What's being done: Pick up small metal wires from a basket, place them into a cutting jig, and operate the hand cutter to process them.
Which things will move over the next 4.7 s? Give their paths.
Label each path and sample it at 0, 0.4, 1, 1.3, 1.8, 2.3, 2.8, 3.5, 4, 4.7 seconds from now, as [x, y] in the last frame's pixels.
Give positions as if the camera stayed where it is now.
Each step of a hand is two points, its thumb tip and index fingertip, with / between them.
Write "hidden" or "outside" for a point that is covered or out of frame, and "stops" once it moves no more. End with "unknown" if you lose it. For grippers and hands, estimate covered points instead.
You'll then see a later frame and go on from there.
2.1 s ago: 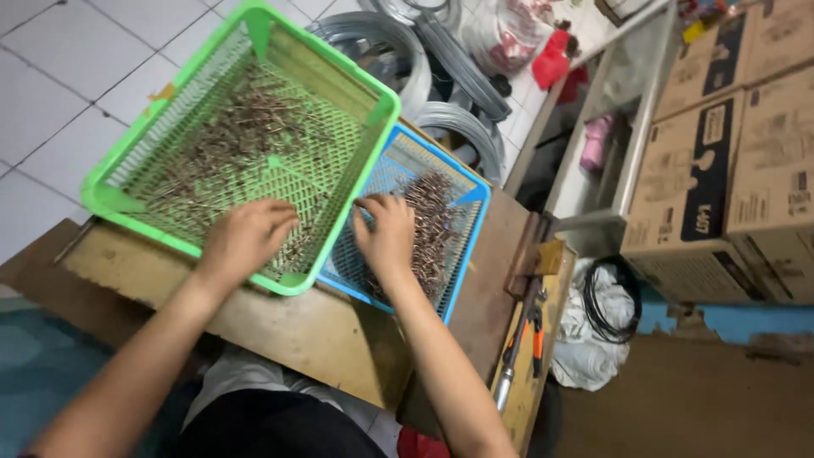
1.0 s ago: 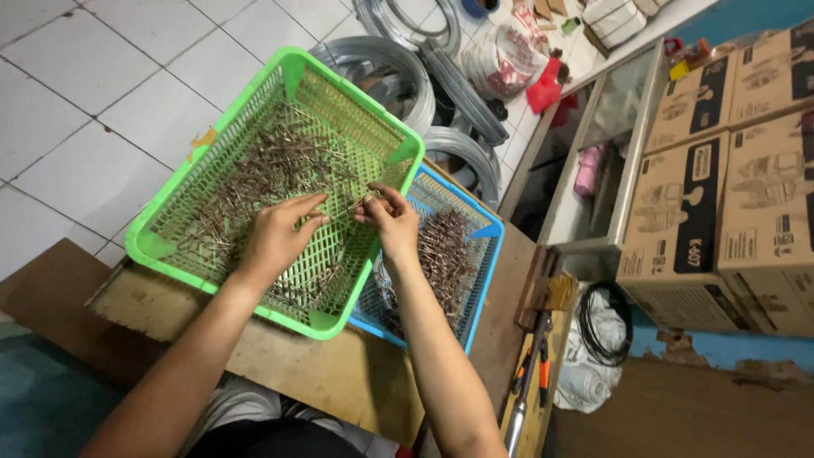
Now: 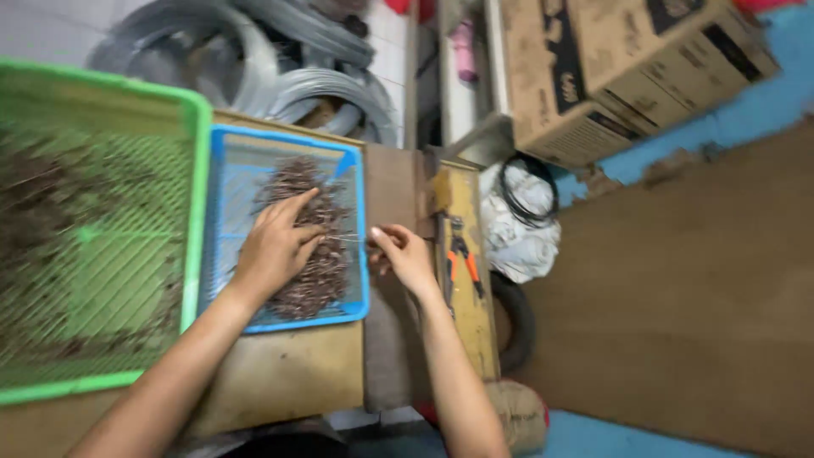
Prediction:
long steel cutter lever: [443, 270] [444, 290] [472, 286] [472, 286] [478, 281] [470, 283] [452, 287] [452, 277] [451, 273] [449, 267]
short copper-colored wire: [347, 238] [412, 210] [415, 210] [417, 207] [417, 210] [421, 208] [428, 211] [429, 208] [431, 211] [436, 205]
left hand: [318, 240]/[322, 232] [396, 212]/[398, 209] [399, 211]/[398, 195] [400, 204]/[400, 187] [403, 200]/[401, 202] [417, 209]/[411, 209] [424, 211]/[424, 210] [421, 206]/[425, 198] [427, 199]/[432, 179] [434, 203]/[431, 206]
right hand: [372, 233]/[378, 231] [442, 301]/[451, 308] [471, 294]/[479, 298] [472, 293]/[480, 298] [477, 289]/[484, 292] [471, 295]/[477, 298] [451, 299]/[458, 304] [461, 267]/[439, 308] [458, 267]/[446, 310] [451, 274]/[439, 310]

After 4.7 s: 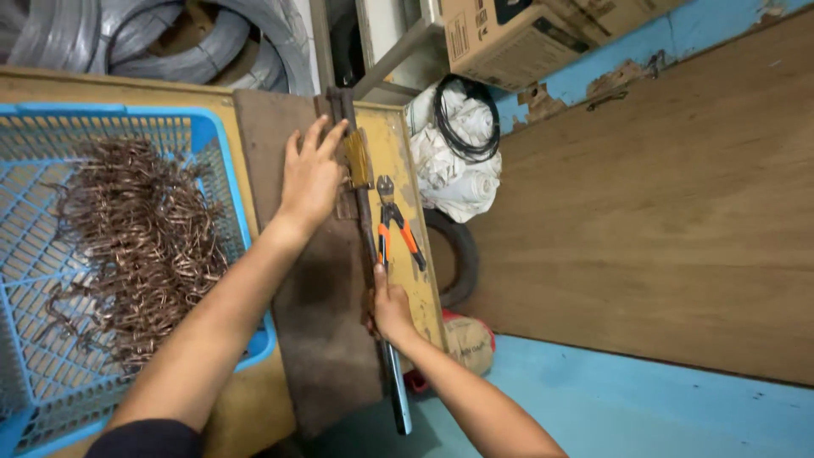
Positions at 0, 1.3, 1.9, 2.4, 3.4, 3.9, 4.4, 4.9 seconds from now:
long steel cutter lever: [374, 257] [371, 265] [410, 271] [370, 276] [368, 264] stops
short copper-colored wire: [346, 182] [343, 182] [347, 200] [324, 260] [197, 170] hidden hidden hidden
left hand: [343, 179]/[340, 183] [340, 175]/[336, 176] [338, 203]/[337, 204] [312, 267]/[308, 261] [153, 265]/[149, 241] [55, 369]/[89, 334] outside outside
right hand: [377, 267]/[368, 312] [367, 284]/[379, 288] [403, 283]/[417, 288] [368, 295]/[381, 292] [194, 150]/[199, 144] [34, 214]/[32, 196] outside outside

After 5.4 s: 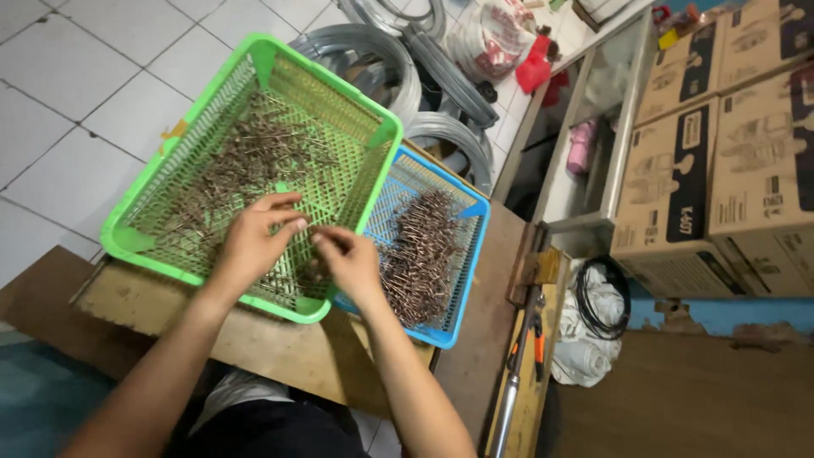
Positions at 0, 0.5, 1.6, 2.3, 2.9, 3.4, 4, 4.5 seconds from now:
long steel cutter lever: [521, 343] [521, 343] [521, 343] [516, 362] [552, 371] [541, 362] [533, 360] [531, 354]
short copper-colored wire: [312, 230] [428, 259] [491, 295] [519, 283] [522, 282] [525, 286] stops
left hand: [302, 223]/[306, 215] [402, 268]/[409, 258] [482, 287]/[485, 287] [504, 280]/[505, 277] [513, 278]/[512, 276] [521, 284]/[522, 281] stops
right hand: [305, 241]/[309, 233] [448, 256]/[444, 262] [504, 302]/[499, 297] [512, 370]/[516, 381] [551, 379]/[555, 386] [538, 380]/[544, 386] [549, 357]/[507, 363] [543, 346]/[512, 376]

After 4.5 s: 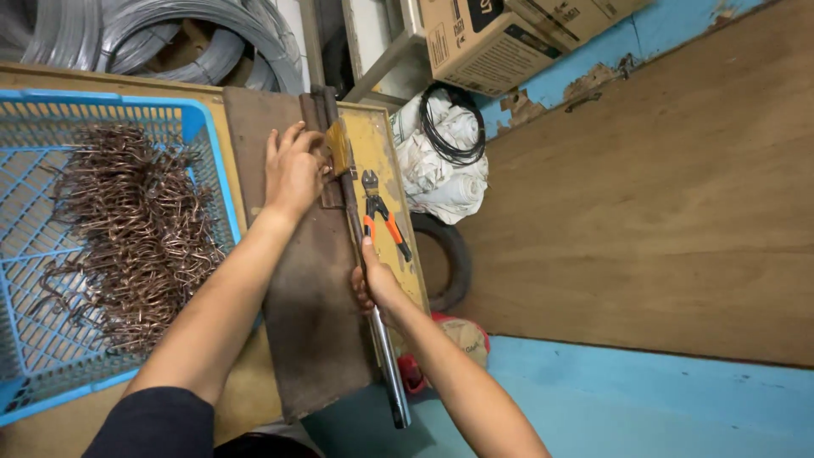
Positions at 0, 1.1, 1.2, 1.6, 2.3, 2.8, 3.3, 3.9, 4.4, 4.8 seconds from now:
long steel cutter lever: [361, 252] [355, 246] [355, 247] [356, 251] [384, 244] [352, 252] stops
short copper-colored wire: [329, 172] [323, 172] [324, 171] [324, 173] [331, 208] [253, 281] [180, 180] hidden hidden hidden
left hand: [326, 171]/[325, 168] [320, 162]/[319, 162] [322, 160]/[320, 162] [317, 160]/[319, 164] [325, 210]/[322, 205] [238, 294]/[233, 289] [161, 194]/[161, 188] outside outside outside
right hand: [367, 237]/[352, 288] [353, 241]/[348, 277] [356, 242]/[350, 277] [350, 258]/[358, 271] [373, 243]/[383, 250] [336, 270]/[357, 250] [172, 166]/[189, 161] outside outside outside

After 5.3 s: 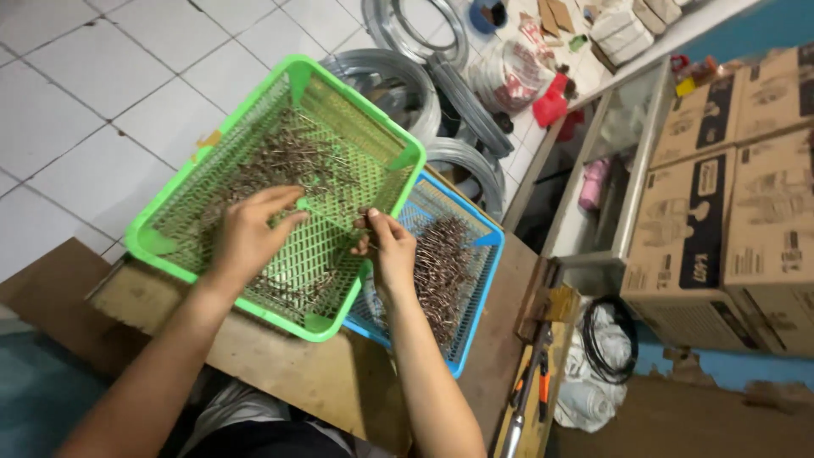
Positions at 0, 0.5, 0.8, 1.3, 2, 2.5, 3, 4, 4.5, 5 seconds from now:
long steel cutter lever: [528, 384] [528, 384] [528, 384] [526, 392] [523, 388] [558, 396] [566, 393] [567, 395] [557, 394] [534, 392]
short copper-colored wire: [359, 218] [458, 284] [500, 319] [534, 313] [506, 313] [529, 309] [530, 306] [533, 313] [531, 314] [539, 318]
left hand: [306, 213]/[302, 191] [444, 284]/[462, 266] [487, 316]/[511, 290] [520, 306]/[538, 286] [498, 298]/[494, 299] [517, 302]/[518, 300] [521, 301]/[518, 298] [524, 307]/[522, 308] [524, 309]/[521, 310] [540, 319]/[535, 319]
right hand: [371, 212]/[363, 213] [466, 288]/[456, 292] [508, 323]/[498, 324] [519, 392]/[524, 403] [518, 392]/[521, 403] [554, 399]/[557, 407] [560, 399]/[563, 406] [562, 397]/[564, 405] [551, 400]/[555, 408] [527, 396]/[530, 406]

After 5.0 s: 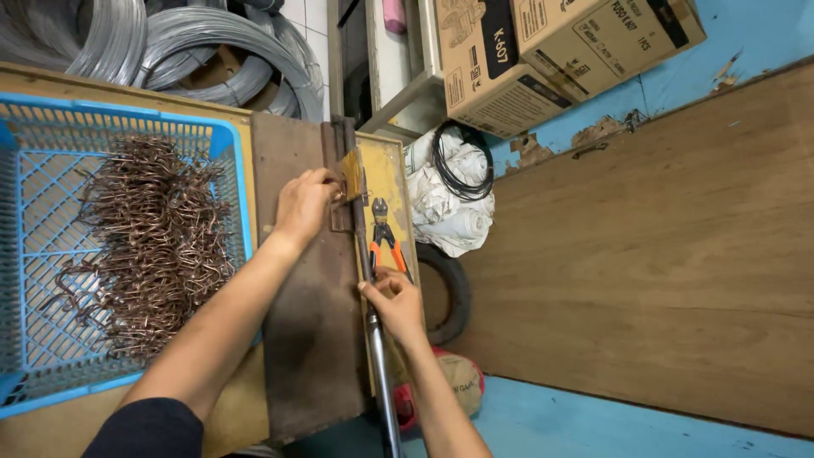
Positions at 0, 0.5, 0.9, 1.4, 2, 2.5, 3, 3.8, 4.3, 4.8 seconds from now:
long steel cutter lever: [366, 277] [366, 277] [364, 270] [364, 263] [359, 256] [362, 263] [376, 271] [361, 284] [339, 287] [339, 287]
short copper-colored wire: [341, 195] [339, 191] [340, 189] [345, 190] hidden hidden [339, 200] [328, 264] [224, 259] [231, 185]
left hand: [342, 196]/[339, 197] [336, 189]/[335, 190] [340, 193]/[339, 195] [346, 191]/[343, 185] [343, 186]/[341, 179] [341, 188]/[339, 190] [339, 200]/[338, 196] [314, 267]/[314, 259] [204, 267]/[200, 260] [119, 225]/[129, 217]
right hand: [359, 287]/[370, 292] [375, 259]/[344, 303] [373, 255]/[358, 306] [365, 262]/[354, 304] [353, 257]/[340, 297] [360, 268]/[360, 285] [369, 272]/[387, 281] [355, 279]/[370, 283] [240, 264]/[251, 237] [231, 174]/[231, 167]

